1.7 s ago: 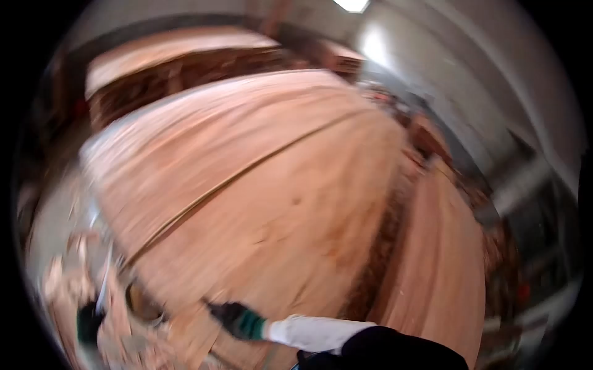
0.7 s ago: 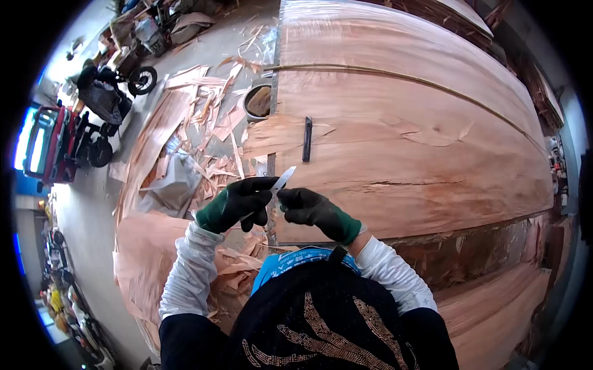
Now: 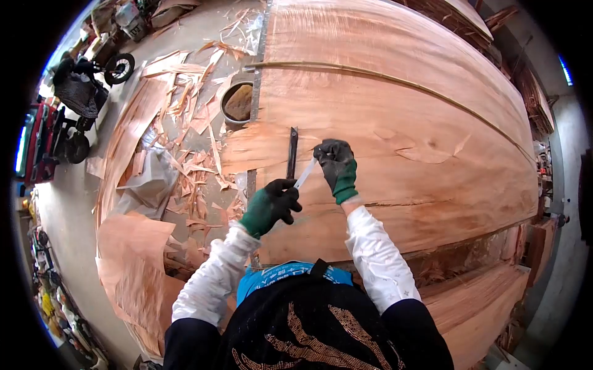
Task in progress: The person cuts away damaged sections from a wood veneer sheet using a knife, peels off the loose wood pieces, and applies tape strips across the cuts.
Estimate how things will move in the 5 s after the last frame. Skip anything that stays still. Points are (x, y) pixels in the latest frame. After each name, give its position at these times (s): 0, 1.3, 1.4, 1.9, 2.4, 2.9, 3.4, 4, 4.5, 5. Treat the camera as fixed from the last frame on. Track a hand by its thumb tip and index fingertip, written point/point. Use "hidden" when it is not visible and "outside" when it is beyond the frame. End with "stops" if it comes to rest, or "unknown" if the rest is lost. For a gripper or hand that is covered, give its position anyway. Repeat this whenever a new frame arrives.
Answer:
long white perforated tape strip: (305, 173) (275, 169) (274, 170) (268, 127) (271, 139) (93, 158) (303, 217) (394, 127) (384, 136) (385, 128)
left hand: (295, 191)/(296, 185) (270, 180)/(270, 173) (271, 181)/(270, 174) (263, 135)/(267, 131) (266, 150)/(267, 145) (99, 188)/(98, 172) (303, 234)/(292, 215) (396, 136)/(388, 131) (388, 143)/(375, 134) (387, 140)/(380, 133)
right hand: (318, 150)/(320, 149) (310, 164)/(304, 151) (287, 176)/(281, 164) (288, 174)/(283, 163) (281, 141)/(281, 130) (279, 139)/(275, 129) (409, 162)/(402, 149) (392, 149)/(387, 140) (389, 151)/(381, 135) (391, 147)/(385, 138)

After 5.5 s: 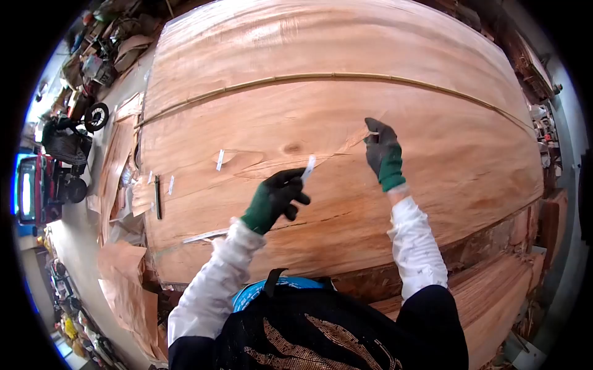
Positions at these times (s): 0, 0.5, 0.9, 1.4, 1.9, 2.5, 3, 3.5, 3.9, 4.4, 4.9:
long white perforated tape strip: (309, 167) (322, 160) (263, 176) (247, 178) (247, 183) (159, 223) (149, 298) (160, 337) (142, 364) (89, 312) (223, 315)
left hand: (299, 183)/(302, 175) (324, 174)/(318, 160) (255, 189)/(258, 190) (241, 183)/(242, 177) (240, 192)/(239, 184) (119, 196)/(126, 180) (100, 313)/(93, 309) (126, 344)/(118, 332) outside/(137, 362) (97, 350)/(94, 349) (70, 289)/(69, 273)
right hand: (372, 137)/(369, 122) (331, 174)/(325, 157) (333, 172)/(324, 159) (263, 180)/(250, 165) (260, 185)/(248, 178) (259, 186)/(248, 178) (276, 243)/(267, 231) (263, 242)/(253, 231) (200, 237)/(192, 220) (156, 209)/(161, 195) (154, 207)/(152, 181)

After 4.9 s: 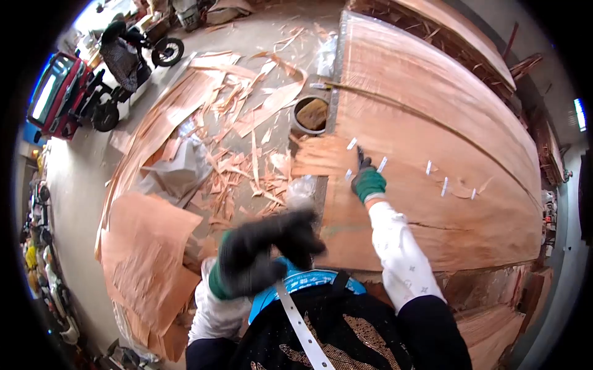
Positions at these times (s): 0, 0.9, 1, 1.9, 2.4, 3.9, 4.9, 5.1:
black utility knife: (360, 158) (351, 139) (339, 147) (332, 172) (337, 201) (251, 243) (261, 231) (279, 215)
small veneer offcut: (312, 155) (289, 141) (288, 143) (290, 146) hidden hidden hidden hidden
clear plastic bag: (301, 194) (301, 194) (301, 194) (301, 194) (301, 194) (301, 194) (301, 194) (298, 217)
left hand: (286, 262)/(306, 216) (323, 126)/(319, 115) (324, 127)/(321, 118) (329, 131)/(325, 123) (316, 160)/(312, 155) (221, 152)/(219, 150) (185, 171)/(186, 157) (197, 188)/(199, 175)
right hand: (355, 177)/(367, 151) (348, 152)/(354, 137) (340, 157)/(344, 135) (328, 193)/(336, 168) (336, 219)/(340, 193) (255, 238)/(258, 230) (264, 239)/(266, 237) (281, 223)/(282, 222)

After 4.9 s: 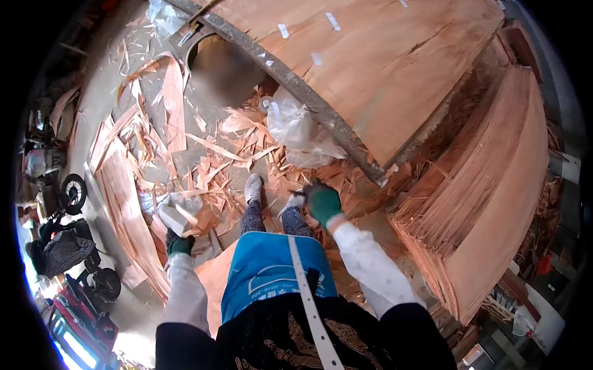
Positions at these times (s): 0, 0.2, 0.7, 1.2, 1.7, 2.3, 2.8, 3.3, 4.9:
black utility knife: (298, 192) (291, 160) (301, 174) (316, 196) (287, 199) (351, 203) (332, 195) (306, 198) (301, 178)
clear plastic bag: (315, 151) (318, 147) (262, 183) (278, 218) (258, 253) (356, 298) (370, 263) (299, 272) (279, 221)
thin wood veneer sliver: hidden hidden hidden (238, 222) (258, 256) (299, 276) (283, 181) (257, 222) hidden
left hand: (187, 235)/(172, 226) (210, 232)/(198, 222) (260, 204)/(264, 198) (225, 211)/(233, 208) (221, 241)/(234, 226) (292, 263)/(296, 233) (155, 346)/(185, 307) (145, 362)/(158, 329) (125, 334)/(119, 328)
right hand: (310, 195)/(309, 192) (301, 166)/(301, 163) (286, 221)/(277, 214) (310, 212)/(306, 200) (277, 211)/(265, 198) (338, 213)/(345, 190) (331, 204)/(333, 191) (315, 202)/(307, 196) (303, 194)/(295, 181)

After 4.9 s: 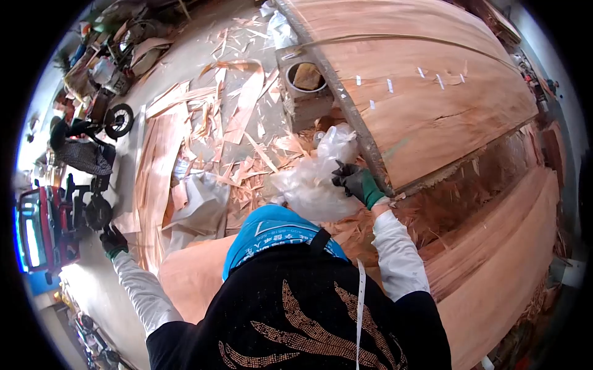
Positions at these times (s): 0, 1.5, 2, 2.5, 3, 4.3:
black utility knife: (339, 167) (267, 147) (242, 160) (285, 154) (271, 107) (287, 57)
clear plastic bag: (313, 188) (257, 162) (280, 153) (262, 168) hidden (310, 92)
thin wood veneer sliver: hidden (215, 167) (171, 158) hidden hidden hidden
left hand: (103, 234)/(102, 225) (142, 143)/(146, 142) (141, 139)/(146, 137) (156, 147)/(158, 156) (249, 113)/(268, 101) (256, 53)/(268, 48)
right hand: (337, 178)/(334, 169) (265, 149)/(266, 142) (241, 163)/(246, 162) (279, 159)/(284, 160) (267, 118)/(275, 117) (284, 55)/(286, 59)

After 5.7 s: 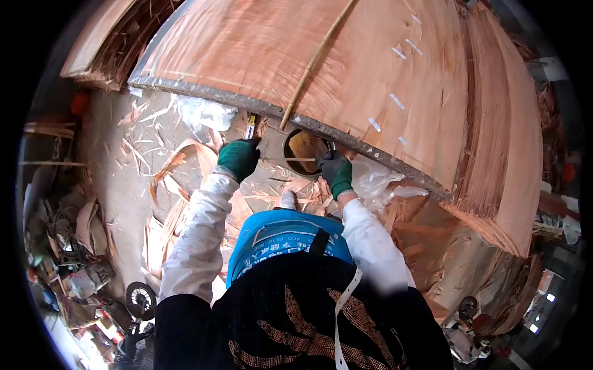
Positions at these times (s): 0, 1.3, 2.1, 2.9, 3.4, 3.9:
black utility knife: (329, 151) (418, 182) (430, 165) (423, 149) (360, 127) (343, 115)
large wood veneer sheet: (352, 60) (352, 60) (394, 58) (379, 54) (366, 48) (358, 36)
left hand: (263, 157)/(262, 144) (350, 160)/(350, 163) (332, 117)/(317, 123) (315, 118)/(307, 119) (313, 121)/(307, 120) (322, 116)/(310, 118)
right hand: (318, 158)/(322, 156) (410, 185)/(412, 189) (425, 166)/(426, 171) (418, 151)/(423, 156) (360, 132)/(366, 132) (342, 123)/(347, 123)

